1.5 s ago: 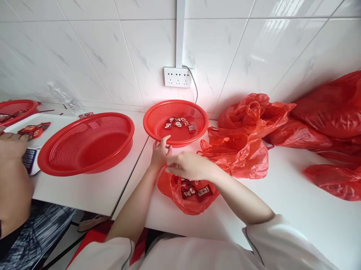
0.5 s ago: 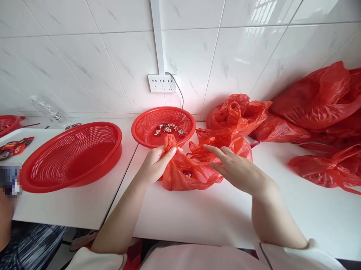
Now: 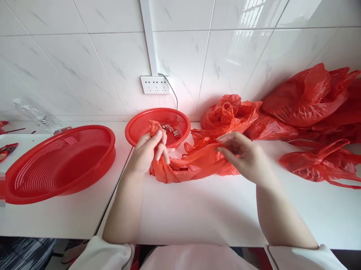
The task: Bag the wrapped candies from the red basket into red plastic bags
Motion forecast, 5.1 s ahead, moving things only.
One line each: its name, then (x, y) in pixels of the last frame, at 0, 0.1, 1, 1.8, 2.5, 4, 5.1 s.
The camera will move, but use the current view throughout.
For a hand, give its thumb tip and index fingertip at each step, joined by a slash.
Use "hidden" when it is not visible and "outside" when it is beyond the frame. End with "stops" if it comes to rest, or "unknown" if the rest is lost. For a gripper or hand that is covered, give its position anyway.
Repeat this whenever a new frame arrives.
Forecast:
red plastic bag with candies: (189, 165) (184, 162) (153, 166) (158, 162) (173, 138) (352, 177) (327, 172)
large crumpled red plastic bag: (223, 159) (223, 159) (223, 159) (223, 159) (223, 159) (223, 159) (215, 155)
left hand: (162, 130)/(166, 144) (154, 127)/(161, 135) (158, 137)/(171, 145) (159, 143)/(172, 138) (139, 129)/(148, 124) (170, 151)/(175, 154) (174, 151)/(178, 153)
right hand: (219, 150)/(219, 142) (222, 137)/(223, 130) (181, 143)/(181, 142) (173, 145)/(164, 141) (223, 112)/(215, 115) (321, 147)/(326, 144) (209, 138)/(212, 138)

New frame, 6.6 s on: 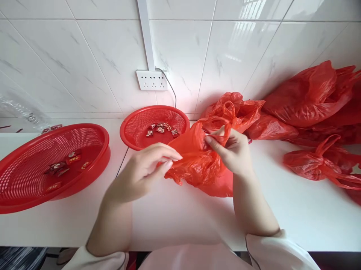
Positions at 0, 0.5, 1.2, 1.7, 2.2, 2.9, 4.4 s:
red plastic bag: (192, 157) (182, 158) (171, 169) (165, 194) (166, 184) (171, 191) (163, 178)
round red plastic basket: (155, 128) (155, 128) (155, 128) (155, 128) (155, 128) (155, 128) (161, 112)
large crumpled red plastic bag: (217, 178) (216, 174) (229, 157) stops
left hand: (168, 162)/(176, 158) (182, 177)/(177, 166) (169, 184)/(161, 189) (160, 195)/(149, 213) (157, 182)/(157, 179) (165, 187)/(169, 174) (158, 163)/(163, 154)
right hand: (208, 139)/(215, 145) (215, 145)/(222, 142) (202, 157)/(202, 164) (173, 185)/(173, 187) unknown

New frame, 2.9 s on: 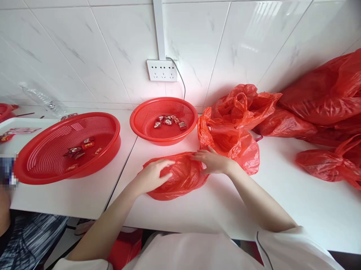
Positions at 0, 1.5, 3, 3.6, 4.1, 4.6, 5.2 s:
red plastic bag: (176, 176) (169, 159) stops
round red plastic basket: (164, 120) (170, 101) (173, 100) (167, 101) (167, 100) (171, 100) (167, 100)
dark red wrapped candy: (182, 125) (184, 128) (174, 154) stops
red and white wrapped candy: hidden hidden (181, 139) (177, 145) (166, 159) hidden hidden
red and white wrapped candy: hidden hidden hidden (172, 136) (172, 136) (176, 146) (176, 142)
left hand: (170, 173)/(174, 162) (164, 151)/(170, 143) (164, 152)/(168, 147) (163, 150)/(166, 143) (163, 150)/(166, 145) (164, 151)/(167, 147) (163, 149)/(166, 144)
right hand: (201, 172)/(191, 160) (176, 146)/(178, 137) (178, 146)/(178, 139) (180, 145)/(173, 140) (176, 147)/(174, 146) (176, 151)/(172, 144) (179, 142)/(175, 141)

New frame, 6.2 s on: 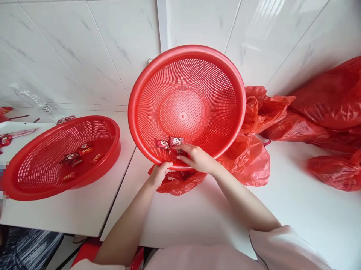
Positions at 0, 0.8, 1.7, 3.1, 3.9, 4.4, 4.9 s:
round red plastic basket: (186, 108) (171, 104) hidden (160, 102) (198, 110) (146, 92) (152, 92)
dark red patterned wrapped candy: (177, 151) (190, 142) hidden (183, 174) stops
red wrapped candy: (162, 144) (162, 144) (169, 147) (179, 166) (173, 172) (169, 175) (169, 175)
red and white wrapped candy: (177, 141) (177, 141) (177, 141) (177, 141) (182, 152) (183, 153) (188, 156)
left hand: (172, 162)/(176, 158) (166, 157)/(169, 149) unknown
right hand: (178, 157)/(172, 149) (189, 149)/(185, 139) (176, 159)/(169, 142) (184, 167)/(177, 161) (185, 155)/(177, 149) (190, 153)/(181, 148) (195, 146)/(190, 130)

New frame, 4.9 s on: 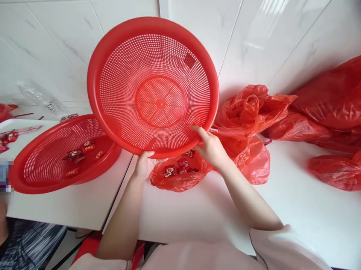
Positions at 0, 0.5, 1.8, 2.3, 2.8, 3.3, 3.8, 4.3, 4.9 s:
red plastic bag: (179, 173) (179, 173) (179, 173) (179, 173) (179, 173) (182, 174) (215, 189) (205, 181) (191, 156)
round red plastic basket: (153, 89) (191, 69) (35, 222) (74, 155) (66, 151) stops
round red plastic basket: (67, 154) (63, 154) hidden (168, 125) (168, 120) stops
left hand: (155, 150)/(161, 143) (140, 151)/(115, 142) unknown
right hand: (195, 143)/(190, 128) (213, 128)/(217, 121) (149, 181)/(147, 169) (117, 163)/(119, 149) (157, 170)/(148, 166) (211, 150)/(211, 151) (266, 119)/(259, 121) (210, 145)/(201, 139) (204, 173)/(201, 173)

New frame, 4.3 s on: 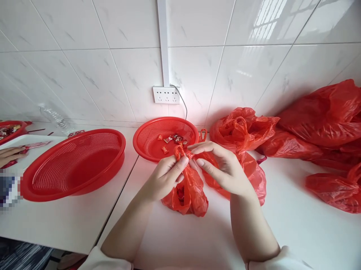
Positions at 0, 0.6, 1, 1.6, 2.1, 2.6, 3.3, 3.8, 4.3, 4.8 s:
red plastic bag: (186, 191) (175, 172) (180, 188) (191, 168) (198, 170) (197, 183) (312, 192) outside outside outside
red plastic bag: (197, 165) (197, 165) (197, 165) (197, 165) (197, 165) (197, 165) (197, 165) (197, 165) (204, 166) (205, 170)
left hand: (189, 159)/(191, 173) (178, 168)/(175, 161) (170, 161)/(180, 158) (153, 155)/(156, 153) (144, 157)/(148, 147) (169, 166)/(169, 163) (167, 156)/(167, 155) (171, 157)/(169, 158) (176, 160)/(175, 164) (176, 160)/(175, 164)
right hand: (198, 162)/(191, 157) (194, 187)/(190, 187) (187, 156)/(179, 148) (230, 133)/(214, 148) (263, 130)/(250, 149) (193, 173)/(194, 157) unknown

